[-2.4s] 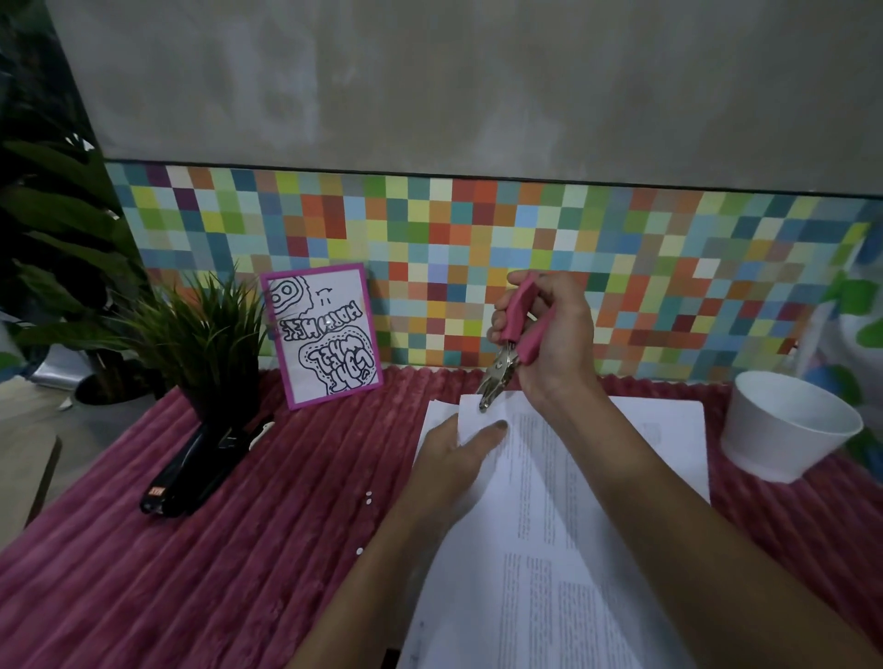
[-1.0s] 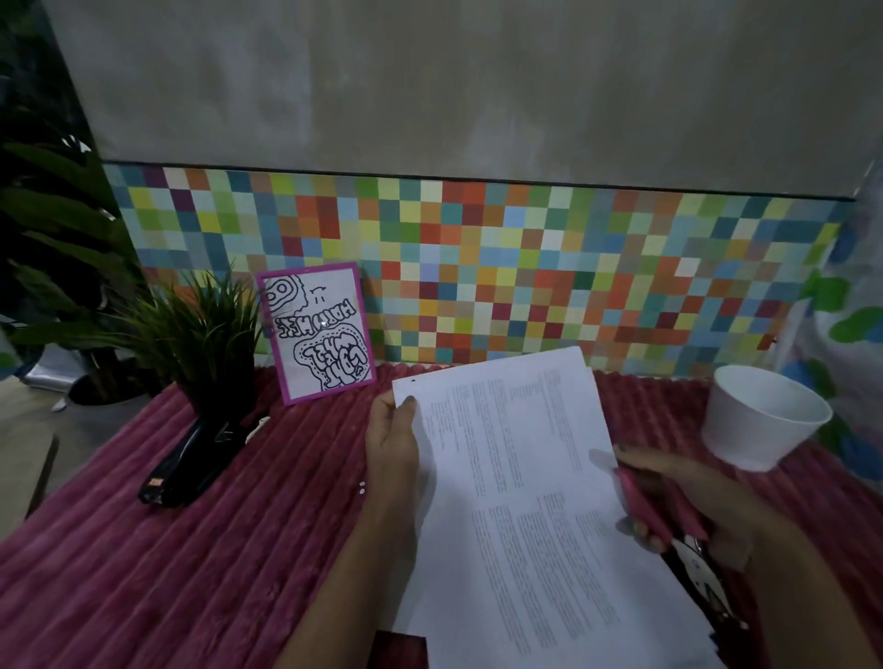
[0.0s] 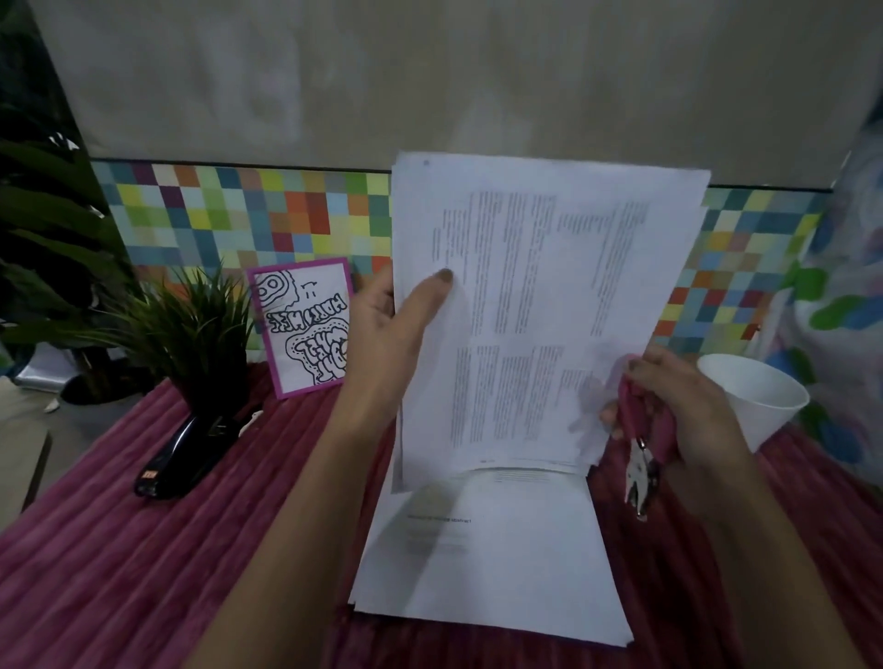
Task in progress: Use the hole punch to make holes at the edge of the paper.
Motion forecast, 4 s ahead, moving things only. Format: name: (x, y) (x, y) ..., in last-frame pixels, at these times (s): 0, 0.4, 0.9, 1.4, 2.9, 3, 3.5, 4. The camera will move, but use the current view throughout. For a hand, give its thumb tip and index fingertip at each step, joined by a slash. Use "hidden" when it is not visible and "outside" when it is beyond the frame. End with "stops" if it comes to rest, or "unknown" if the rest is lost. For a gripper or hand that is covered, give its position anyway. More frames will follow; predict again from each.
pink-handled hole punch: (643, 441) (620, 468) (609, 470) (619, 473) (552, 266) (551, 263) (533, 268) (526, 287)
sheaf of densely printed paper: (524, 320) (505, 365) (512, 364) (518, 370) (545, 489) (545, 489) (540, 485) (532, 489)
left hand: (439, 282)/(445, 261) (433, 334)/(436, 318) (436, 337)/(448, 323) (464, 312)/(464, 293) (489, 435)/(495, 409) (490, 434)/(494, 410) (482, 434)/(486, 410) (478, 441)/(485, 414)
right hand: (622, 367)/(617, 368) (593, 394)/(591, 398) (588, 393)/(586, 402) (600, 407)/(590, 399) (590, 186)/(558, 182) (590, 182)/(555, 181) (540, 191)/(513, 203) (523, 214)/(504, 231)

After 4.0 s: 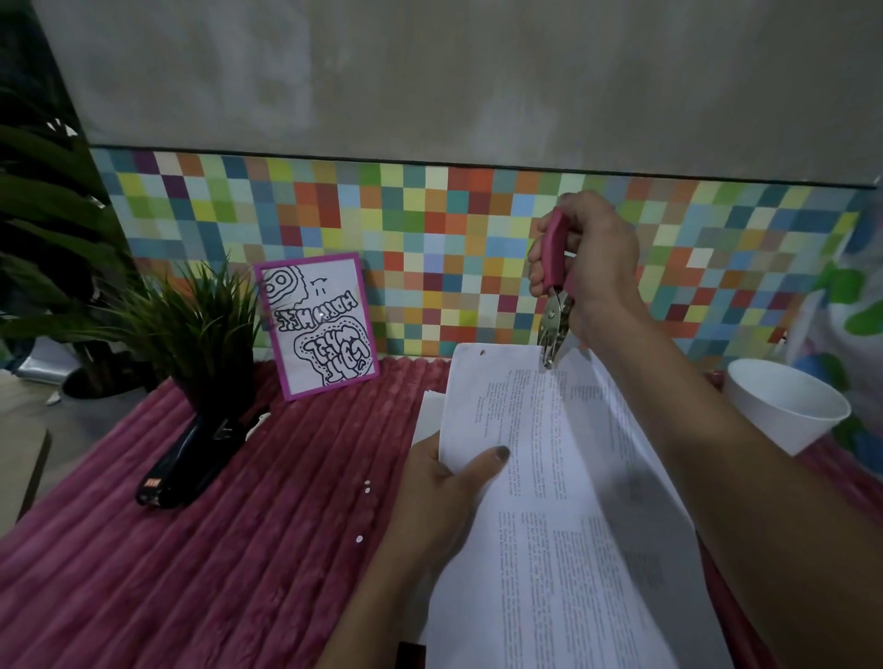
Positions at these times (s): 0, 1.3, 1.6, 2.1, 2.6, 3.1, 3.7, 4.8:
pink-handled hole punch: (556, 288) (552, 321) (563, 325) (551, 347) (545, 329) (578, 332) (574, 347) (596, 359)
sheaf of densely printed paper: (563, 508) (539, 505) (545, 516) (546, 523) (540, 515) (543, 518) (540, 518) (537, 528)
left hand: (503, 453)/(510, 425) (474, 458)/(473, 434) (485, 462)/(491, 441) (488, 465)/(495, 449) (483, 462)/(489, 440) (488, 461)/(494, 440) (484, 466)/(491, 442) (485, 473)/(487, 449)
right hand: (556, 209)/(533, 228) (571, 289)/(539, 253) (581, 296)/(556, 262) (562, 321)/(498, 278) (551, 302)/(532, 254) (597, 305)/(564, 251) (595, 317)/(586, 267) (643, 311)/(619, 288)

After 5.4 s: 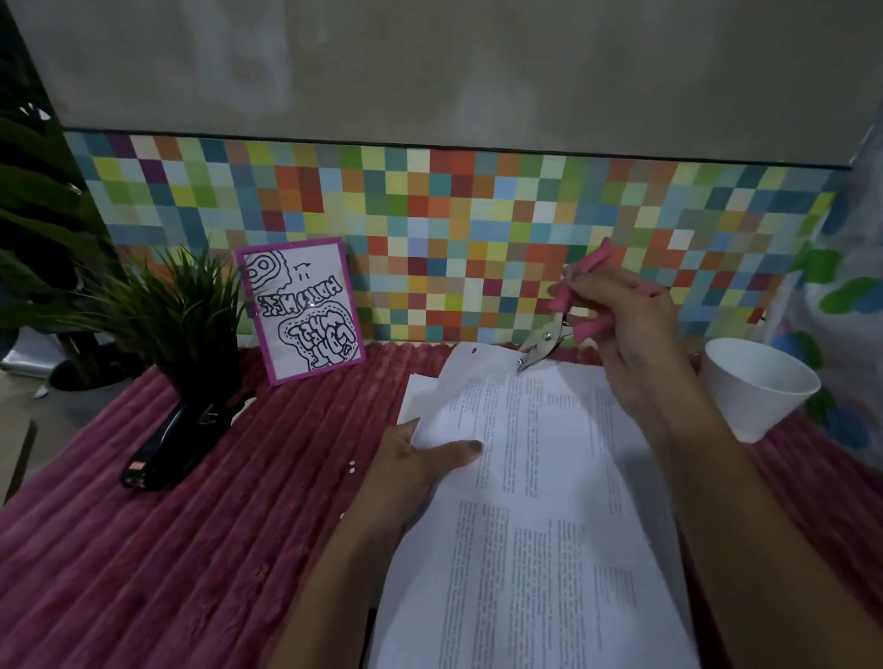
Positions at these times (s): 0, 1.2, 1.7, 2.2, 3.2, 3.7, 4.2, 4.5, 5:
pink-handled hole punch: (564, 319) (542, 387) (545, 372) (519, 366) (536, 371) (566, 365) (585, 363) (595, 374) (608, 376)
sheaf of densely printed paper: (531, 508) (524, 538) (511, 530) (514, 522) (512, 533) (508, 532) (518, 534) stops
left hand: (474, 447)/(479, 425) (474, 484)/(481, 473) (493, 397)/(490, 397) (477, 420)/(452, 418) (490, 399)/(486, 408) (475, 404)/(476, 408) (491, 399)/(488, 399) (495, 400)/(491, 398) (498, 403)/(494, 401)
right hand: (569, 277)/(561, 281) (568, 342)/(537, 378) (571, 331)/(546, 360) (518, 351)/(504, 334) (542, 329)/(537, 317) (580, 335)/(564, 316) (596, 330)/(587, 303) (631, 300)/(593, 318) (671, 300)/(612, 325)

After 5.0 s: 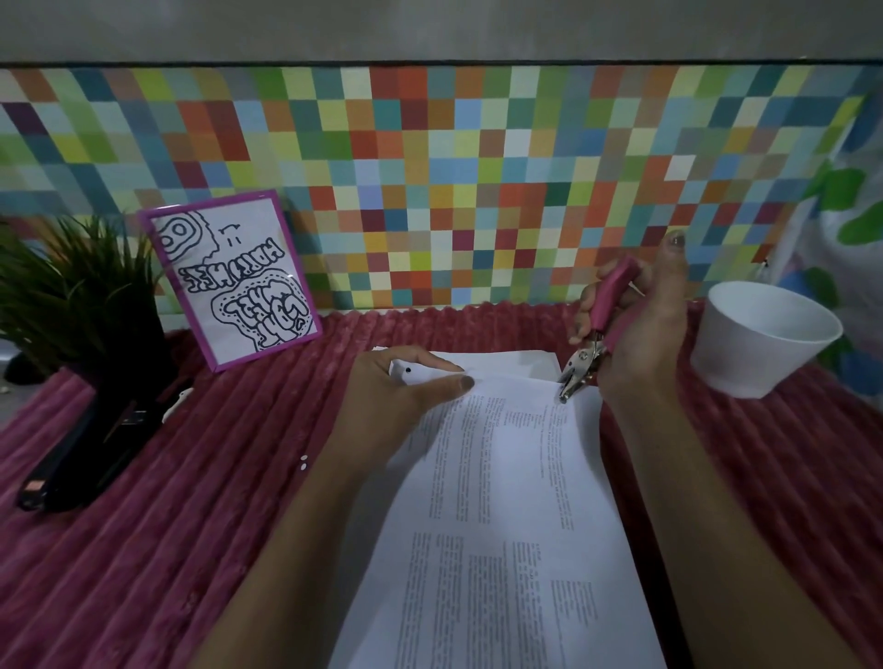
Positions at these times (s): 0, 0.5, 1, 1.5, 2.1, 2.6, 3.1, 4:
pink-handled hole punch: (596, 338) (590, 345) (578, 349) (588, 341) (564, 336) (611, 410) (552, 401) (444, 362)
sheaf of densely printed paper: (493, 535) (486, 540) (481, 545) (499, 546) (489, 543) (478, 527) (385, 519) (233, 512)
left hand: (466, 380)/(460, 377) (465, 383)/(460, 380) (446, 391)/(437, 386) (539, 382)/(529, 386) (518, 382)/(511, 382) (510, 355)/(503, 361) (312, 459)/(324, 458) (165, 423)/(168, 403)
right hand: (672, 239)/(599, 275) (638, 241)/(580, 283) (616, 270)/(572, 285) (632, 266)/(579, 279) (603, 260)/(559, 270) (534, 373)/(524, 386) (513, 312)/(486, 349) (391, 279)/(387, 332)

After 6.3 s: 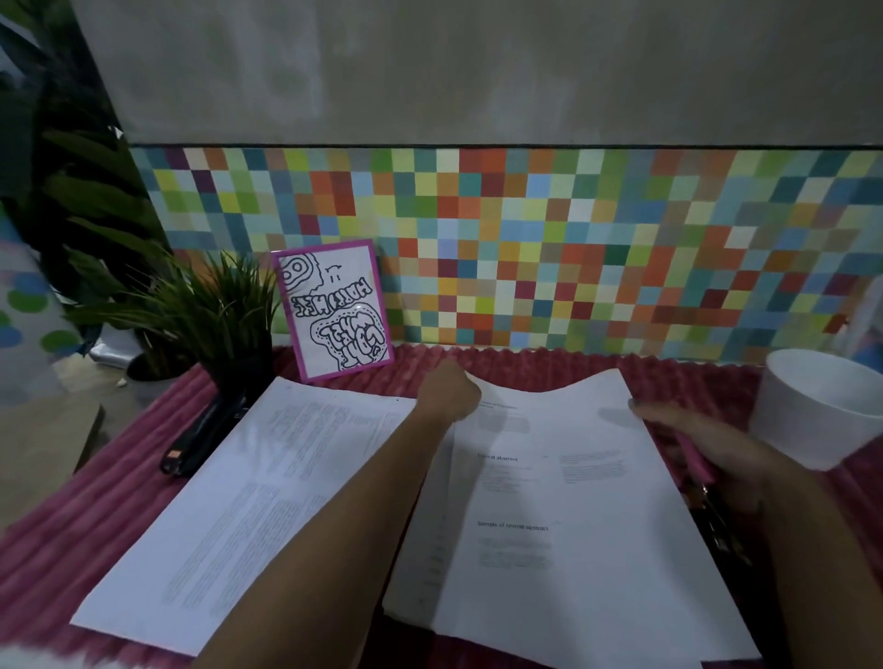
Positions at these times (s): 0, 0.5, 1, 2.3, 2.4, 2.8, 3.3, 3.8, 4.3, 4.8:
pink-handled hole punch: (705, 494) (717, 536) (730, 580) (733, 559) (727, 549) (722, 547) (699, 503) (729, 536) (567, 342) (587, 343)
sheaf of paper with bold headings: (559, 503) (566, 508) (567, 512) (563, 486) (566, 493) (567, 505) (564, 505) (576, 481) (571, 490) (562, 494)
left hand: (464, 387)/(470, 385) (462, 398)/(463, 394) (484, 404)/(474, 390) (479, 374)/(474, 369) (496, 376)/(481, 366) (498, 399)/(460, 357) (498, 405)/(460, 367) (521, 373)/(526, 367) (513, 394)/(519, 376) (503, 371)/(508, 361)
right hand: (623, 410)/(621, 442) (700, 530)/(638, 541) (653, 505)/(682, 545) (656, 446)/(673, 504) (653, 445)/(670, 492) (641, 448)/(662, 499) (629, 458)/(684, 504) (672, 445)/(675, 467) (524, 355)/(546, 350) (546, 355)/(568, 352)

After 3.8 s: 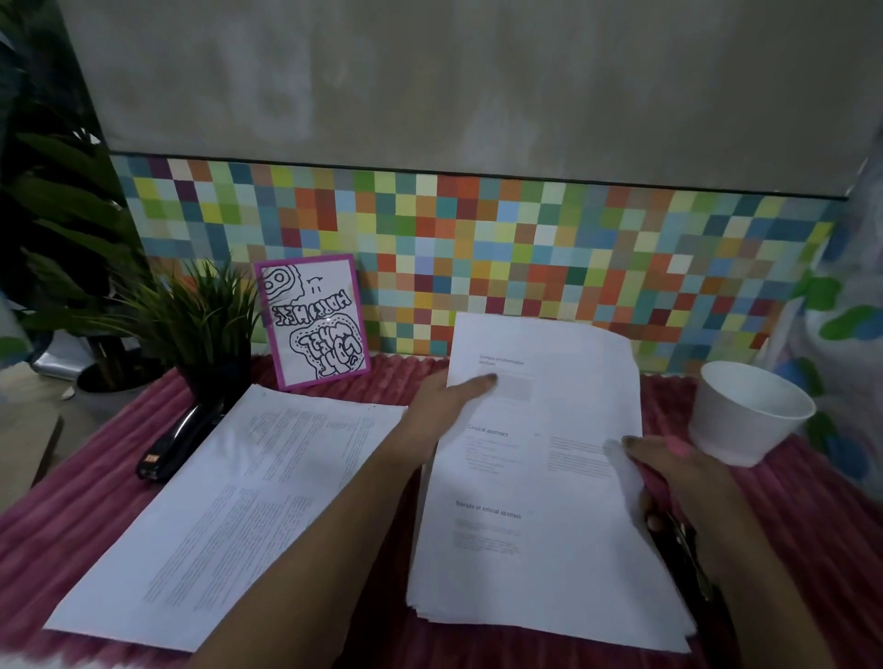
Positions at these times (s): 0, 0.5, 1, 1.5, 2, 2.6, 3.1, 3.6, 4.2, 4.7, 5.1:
pink-handled hole punch: (669, 517) (533, 351) (551, 351) (656, 306) (521, 292) (497, 293) (528, 376) (602, 405) (503, 314) (493, 311) (485, 315)
sheaf of paper with bold headings: (541, 472) (539, 479) (534, 483) (546, 498) (550, 498) (551, 488) (544, 491) (534, 493) (542, 501) stops
left hand: (493, 379)/(497, 374) (485, 399)/(491, 382) (477, 377)/(480, 368) (484, 386)/(495, 377) (493, 392)/(508, 392) (488, 386)/(506, 383) (480, 383)/(493, 382) (471, 385)/(484, 382) (482, 393)/(494, 392) stops
right hand: (623, 441)/(625, 460) (496, 362)/(515, 357) (516, 361)/(535, 360) (625, 278)/(626, 270) (532, 247)/(519, 223) (493, 225)/(475, 230) (477, 369)/(486, 371) (543, 366)/(560, 382) (519, 257)/(507, 247) (500, 260)/(481, 250) (488, 254)/(472, 259)

